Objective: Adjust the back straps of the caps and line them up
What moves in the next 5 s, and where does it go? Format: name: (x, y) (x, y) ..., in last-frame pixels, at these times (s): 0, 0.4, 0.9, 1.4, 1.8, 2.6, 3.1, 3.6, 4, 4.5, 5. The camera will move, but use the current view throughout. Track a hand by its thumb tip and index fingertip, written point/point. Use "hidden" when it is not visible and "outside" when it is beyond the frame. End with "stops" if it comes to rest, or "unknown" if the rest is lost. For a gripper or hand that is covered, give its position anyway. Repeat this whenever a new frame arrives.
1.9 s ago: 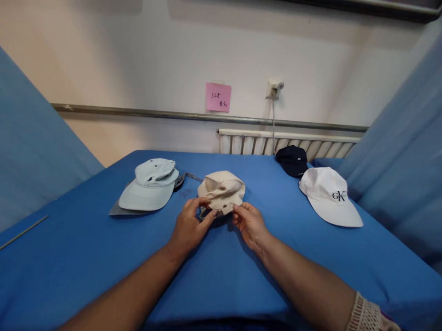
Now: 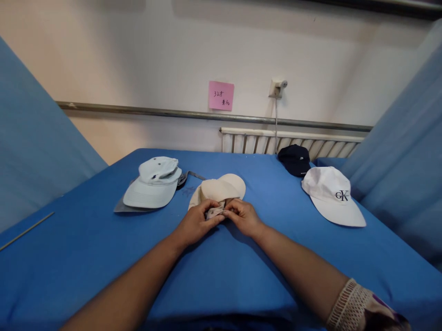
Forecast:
left hand: (223, 215)/(222, 210) (224, 215)/(221, 221) (223, 214)/(220, 219) (219, 216)/(219, 220) (220, 218)/(223, 210) (218, 215)/(212, 216) (219, 217)/(219, 215) (218, 221)/(218, 219) stops

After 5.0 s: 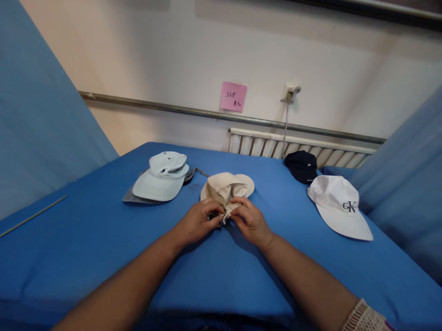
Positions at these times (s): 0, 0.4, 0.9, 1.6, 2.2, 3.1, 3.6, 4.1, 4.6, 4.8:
left hand: (224, 218)/(226, 218) (224, 217)/(225, 218) (226, 218)/(226, 217) (224, 219)/(227, 220) (233, 226)/(230, 214) (231, 212)/(223, 208) (229, 213)/(225, 209) (229, 216)/(230, 212) (230, 215)/(229, 211) (227, 212)/(225, 208)
right hand: (235, 216)/(229, 217) (234, 216)/(229, 217) (234, 216)/(229, 218) (234, 217)/(229, 218) (233, 212)/(230, 215) (235, 210)/(235, 207) (232, 215)/(231, 218) (232, 212)/(237, 217) (233, 215)/(237, 218) (237, 212)/(237, 210)

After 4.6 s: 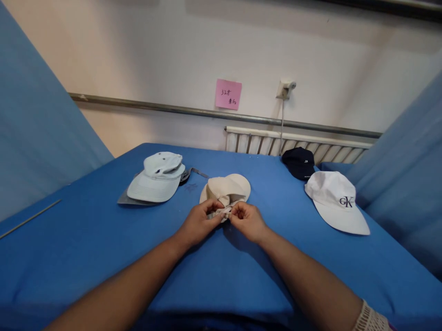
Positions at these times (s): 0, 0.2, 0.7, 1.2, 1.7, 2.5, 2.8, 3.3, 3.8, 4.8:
beige baseball cap: (225, 191) (225, 191) (225, 191) (225, 192) (223, 191) (226, 192) (226, 192) (227, 194) (232, 199) (231, 200)
left hand: (225, 215)/(224, 211) (222, 212)/(220, 207) (225, 216)/(220, 212) (222, 208)/(219, 207) (222, 217)/(224, 208) (216, 218)/(217, 223) (217, 216)/(216, 221) (213, 218)/(218, 217) (222, 234)/(226, 229) (221, 217)/(219, 220)
right hand: (228, 215)/(232, 218) (232, 211)/(232, 209) (231, 212)/(228, 212) (234, 214)/(228, 212) (229, 219)/(227, 216) (236, 212)/(238, 212) (237, 213)/(239, 212) (244, 205)/(246, 210) (257, 218)/(252, 217) (235, 212)/(240, 219)

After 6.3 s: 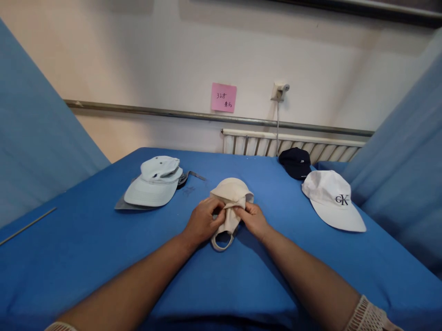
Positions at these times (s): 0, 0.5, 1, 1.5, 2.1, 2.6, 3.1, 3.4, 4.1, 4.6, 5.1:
beige baseball cap: (229, 207) (226, 207) (228, 210) (228, 209) (228, 206) (229, 204) (230, 211) (231, 213) stops
left hand: (224, 211)/(224, 213) (211, 196)/(212, 199) (218, 202)/(218, 204) (213, 199)/(211, 204) (215, 204)/(212, 208) (206, 196)/(206, 200) (212, 201)/(210, 206) (211, 202)/(210, 208) (214, 221)/(216, 219) (209, 225)/(216, 227) (211, 222)/(213, 224)
right hand: (233, 209)/(232, 212) (232, 209)/(234, 202) (238, 209)/(243, 218) (242, 212)/(244, 214) (237, 219)/(236, 219) (254, 224)/(256, 223) (242, 230)/(248, 225) (249, 220)/(254, 223) (250, 230)/(255, 233) (250, 230)/(255, 232) (250, 227)/(255, 230)

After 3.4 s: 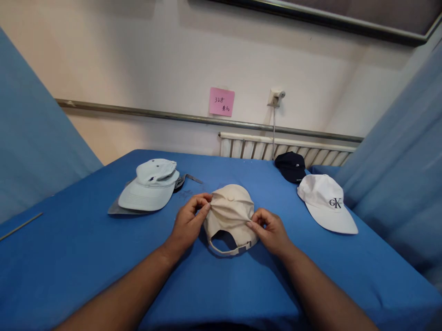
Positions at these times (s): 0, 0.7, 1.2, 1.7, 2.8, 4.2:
beige baseball cap: (230, 217) (230, 220) (230, 220) (230, 220) (230, 217) (221, 229)
left hand: (211, 206)/(209, 212) (212, 226)/(214, 223) (208, 229)/(214, 232) (209, 226)/(212, 228) (209, 206)/(210, 208) (205, 202)/(199, 207)
right hand: (248, 224)/(253, 227) (249, 234)/(254, 237) (249, 234)/(254, 236) (249, 231)/(254, 234) (248, 225)/(253, 229) (244, 241)/(246, 245)

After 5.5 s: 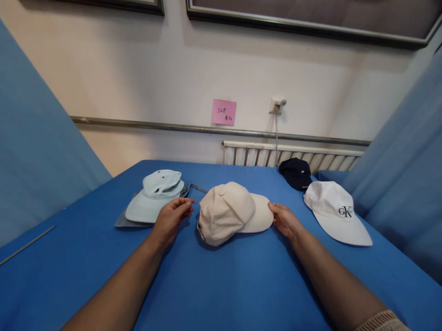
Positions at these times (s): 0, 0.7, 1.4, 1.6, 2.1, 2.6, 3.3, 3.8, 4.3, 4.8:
beige baseball cap: (232, 212) (235, 216) (236, 216) (236, 216) (234, 215) (231, 215) (228, 214) (260, 173) (272, 169) (271, 171)
left hand: (195, 203)/(193, 203) (206, 214)/(205, 205) (214, 215)/(212, 193) (214, 211)/(212, 194) (210, 209)/(202, 198) (198, 205)/(201, 205) (196, 203)/(198, 202) (204, 206)/(201, 203) (211, 209)/(209, 208) (213, 209)/(211, 208)
right hand: (266, 203)/(269, 209) (269, 211)/(270, 210) (269, 211)/(270, 210) (269, 209)/(271, 204) (266, 212)/(266, 208) (265, 213)/(269, 208) (267, 214)/(265, 215) (281, 193)/(282, 195) (280, 177)/(279, 177) unknown

